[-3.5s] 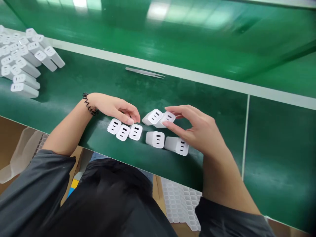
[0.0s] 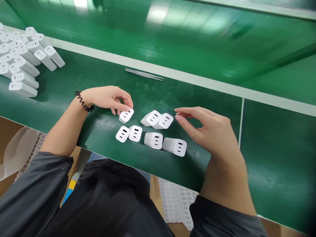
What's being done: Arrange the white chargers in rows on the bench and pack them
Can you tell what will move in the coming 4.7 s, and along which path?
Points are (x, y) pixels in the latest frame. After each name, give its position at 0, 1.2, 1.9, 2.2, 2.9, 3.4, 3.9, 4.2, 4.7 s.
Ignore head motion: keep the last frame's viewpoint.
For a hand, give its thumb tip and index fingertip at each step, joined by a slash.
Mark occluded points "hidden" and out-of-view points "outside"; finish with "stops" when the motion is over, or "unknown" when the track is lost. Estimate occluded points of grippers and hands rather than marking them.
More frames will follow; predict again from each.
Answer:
white charger: (126, 115) (142, 109) (139, 109) (135, 108) (134, 108) (134, 108) (134, 108) (133, 107) (135, 109)
white charger: (152, 118) (152, 118) (152, 118) (152, 118) (152, 118) (152, 118) (152, 118) (152, 118) (142, 112)
white charger: (165, 121) (165, 121) (165, 121) (165, 121) (165, 121) (165, 121) (165, 121) (165, 121) (153, 114)
white charger: (175, 146) (175, 146) (171, 120) (167, 116) (167, 116) stops
group of three white chargers: (135, 133) (135, 133) (135, 133) (135, 133) (135, 133) (139, 138) (138, 143) (190, 140) (201, 157)
left hand: (131, 112)/(131, 112) (137, 103)/(125, 108) (137, 110)/(129, 110) (135, 106)/(125, 108) (113, 145)/(130, 128) (124, 150)/(132, 133) (129, 153)/(134, 134) (141, 114)/(134, 103) (147, 121)/(155, 102)
right hand: (179, 117)/(175, 113) (188, 120)/(191, 130) (167, 126)/(167, 111) (159, 123)/(162, 104) (152, 146)/(149, 131) (142, 146)/(143, 130) (133, 147)/(135, 133) (181, 141)/(190, 130) (162, 122)/(157, 102)

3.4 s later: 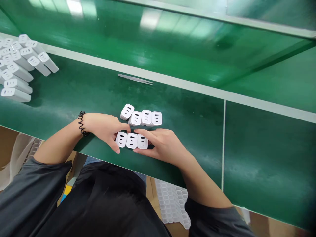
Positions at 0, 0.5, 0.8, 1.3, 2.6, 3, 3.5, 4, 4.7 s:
white charger: (135, 118) (135, 118) (135, 118) (134, 115) (126, 113) hidden hidden hidden hidden
white charger: (146, 117) (146, 117) (146, 117) (144, 117) (130, 113) (42, 68) hidden hidden hidden
white charger: (157, 118) (157, 118) (157, 118) (154, 118) (136, 111) (57, 69) (42, 55) (52, 66) (52, 66)
group of three white chargers: (132, 140) (130, 145) (177, 141) (184, 156) (184, 156) (184, 156) (176, 142) (163, 168) (117, 187)
left hand: (118, 153)/(125, 136) (121, 155)/(127, 137) (131, 117)/(126, 107) (138, 124)/(145, 106) (130, 119)/(134, 104) (57, 67)/(49, 63) (50, 57)/(32, 32) (104, 157)/(108, 146) (118, 174)/(111, 177)
right hand: (134, 148)/(136, 132) (127, 149)/(128, 136) (170, 141)/(178, 131) (152, 124)/(147, 106) (139, 124)/(133, 102) (158, 121)/(156, 95) (165, 138)/(177, 122) (170, 168)/(160, 134) (117, 197)/(122, 153)

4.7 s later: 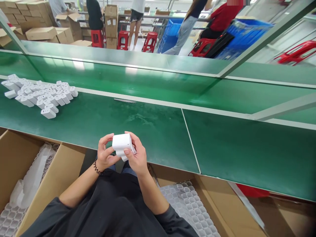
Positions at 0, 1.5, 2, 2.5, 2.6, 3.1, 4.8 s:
group of three white chargers: (123, 145) (61, 181) (23, 213) (9, 221) (13, 210) (45, 174) hidden
left hand: (123, 151)/(119, 147) (60, 185)/(66, 180) (34, 209)/(45, 199) (2, 227)/(10, 215) (13, 216)/(11, 210) (48, 179)/(50, 174) unknown
right hand: (124, 148)/(124, 133) (70, 196)/(57, 165) (13, 232)/outside (5, 233)/outside (11, 223)/outside (57, 170)/(51, 160) (174, 215)/(178, 217)

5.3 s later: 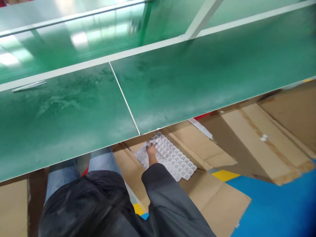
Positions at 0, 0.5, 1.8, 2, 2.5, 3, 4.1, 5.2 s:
white charger shell: (150, 144) (133, 161) (1, 226) outside outside outside (37, 177) hidden
right hand: (146, 142)/(149, 141) (136, 161)/(129, 162) (11, 230)/(14, 219) outside outside outside outside outside

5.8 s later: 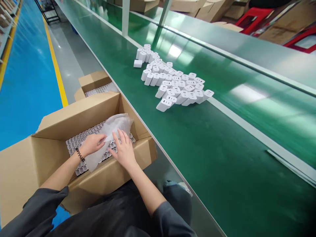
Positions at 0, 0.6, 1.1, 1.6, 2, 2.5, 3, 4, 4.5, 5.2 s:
white foam sheet: (109, 138) (98, 150) (101, 145) (101, 138) (100, 137) (99, 140) (99, 139) (95, 134) (101, 139) (103, 141)
left hand: (103, 141)/(105, 139) (74, 143)/(75, 142) (79, 143)/(78, 141) (95, 145)/(96, 140) (100, 149)/(97, 140) (114, 139)/(115, 132) (122, 134)/(120, 126) (115, 134)/(115, 128) (117, 137)/(115, 129) (95, 147)/(91, 139)
right hand: (112, 147)/(113, 134) (127, 123)/(126, 123) (121, 126)/(123, 123) unknown

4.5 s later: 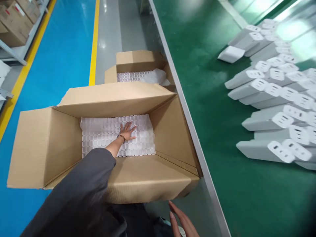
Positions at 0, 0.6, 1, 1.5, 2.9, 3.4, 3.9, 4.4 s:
left hand: (135, 137)/(135, 126) (108, 137)/(106, 127) (112, 134)/(110, 126) (132, 137)/(133, 125) (146, 143)/(151, 133) (134, 129)/(138, 123) (125, 174)/(132, 161) (101, 175)/(95, 165)

